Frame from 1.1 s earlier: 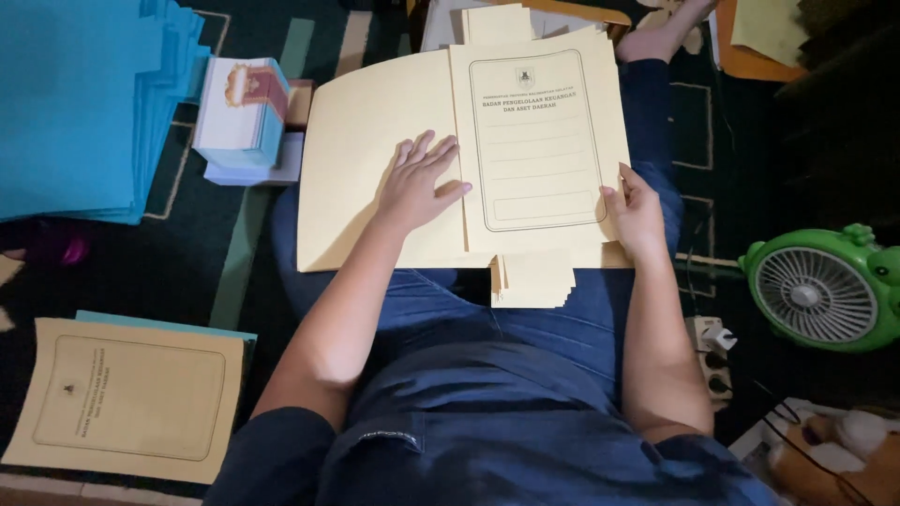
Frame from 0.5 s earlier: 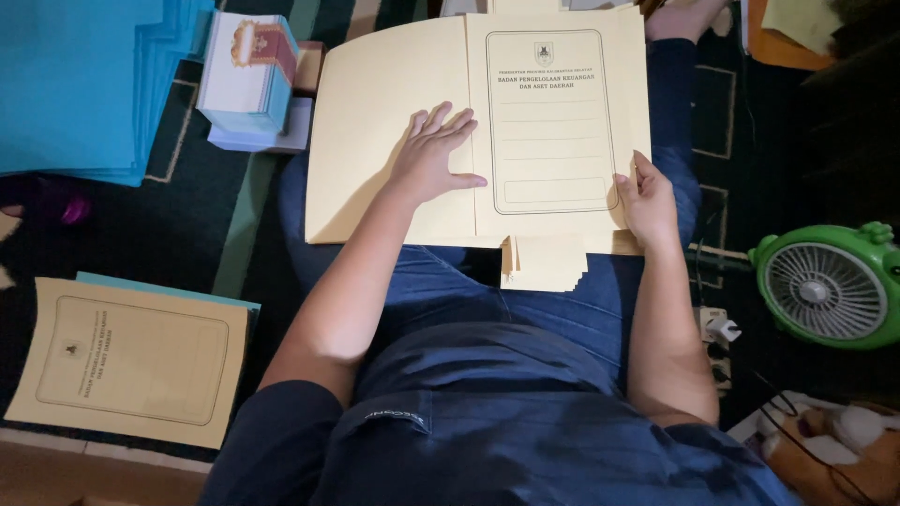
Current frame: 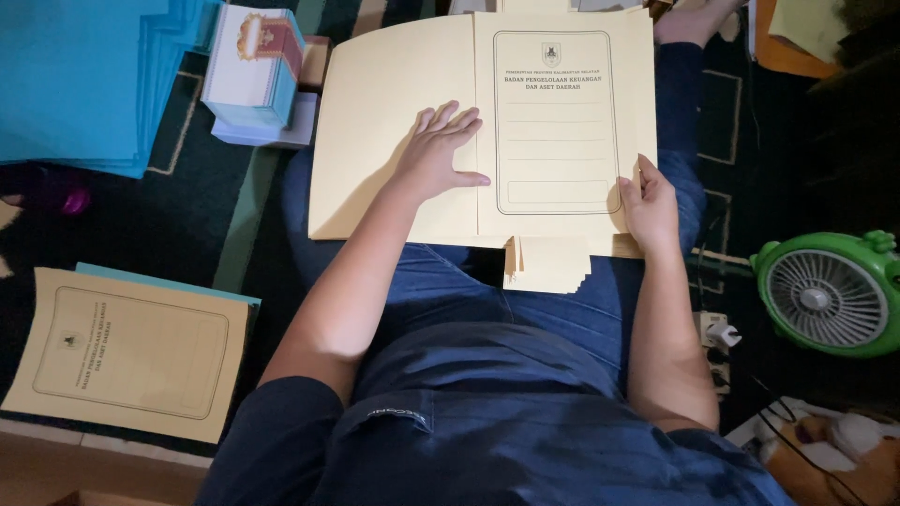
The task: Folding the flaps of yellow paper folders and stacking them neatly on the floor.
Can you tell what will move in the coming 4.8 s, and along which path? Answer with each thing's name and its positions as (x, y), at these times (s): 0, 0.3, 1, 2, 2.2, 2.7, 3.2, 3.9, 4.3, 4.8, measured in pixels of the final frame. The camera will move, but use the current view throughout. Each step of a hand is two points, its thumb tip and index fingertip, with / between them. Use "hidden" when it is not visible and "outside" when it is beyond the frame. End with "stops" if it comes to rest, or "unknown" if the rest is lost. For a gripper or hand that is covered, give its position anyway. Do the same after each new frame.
yellow paper folder: (557, 124) (557, 124) (557, 123) (551, 120) (526, 127) (485, 133) (486, 138) (483, 132) stops
left hand: (490, 183)/(480, 122) (491, 184)/(480, 122) (492, 184)/(479, 126) (487, 175)/(481, 132) (473, 162)/(482, 136) (300, 73)/(301, 39) (478, 126)/(478, 96) (474, 128)/(477, 98) (479, 129)/(479, 98) (498, 138)/(485, 96)
right hand: (625, 176)/(643, 154) (628, 178)/(645, 155) (629, 187)/(635, 183) (568, 142)/(545, 132) (486, 181)/(484, 148) (462, 206)/(470, 156) (499, 181)/(516, 142) (650, 178)/(657, 151) (620, 174)/(621, 153) (588, 71)/(607, 42)

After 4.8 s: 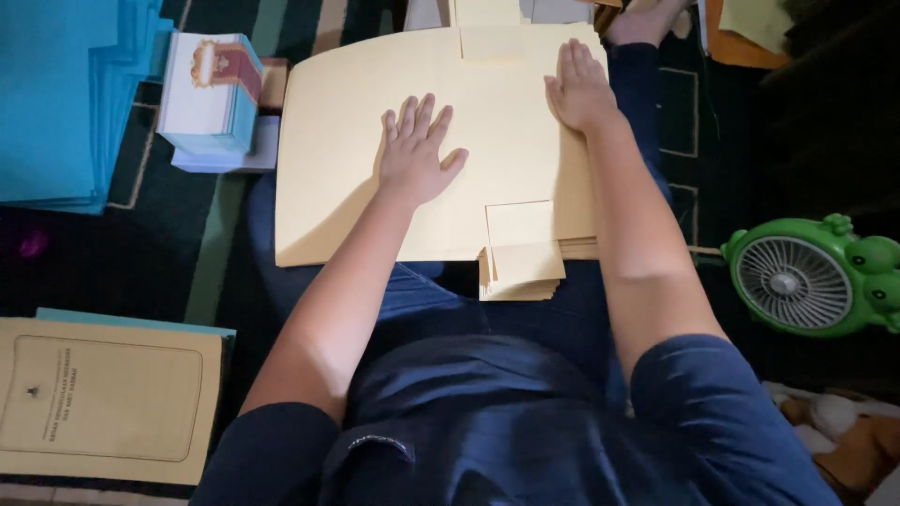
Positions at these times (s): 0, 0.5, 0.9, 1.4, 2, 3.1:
right hand: (549, 77)/(565, 47) (553, 109)/(573, 77) (546, 70)/(567, 40) (545, 92)/(569, 60) (563, 172)/(574, 134) (518, 252)/(547, 156)

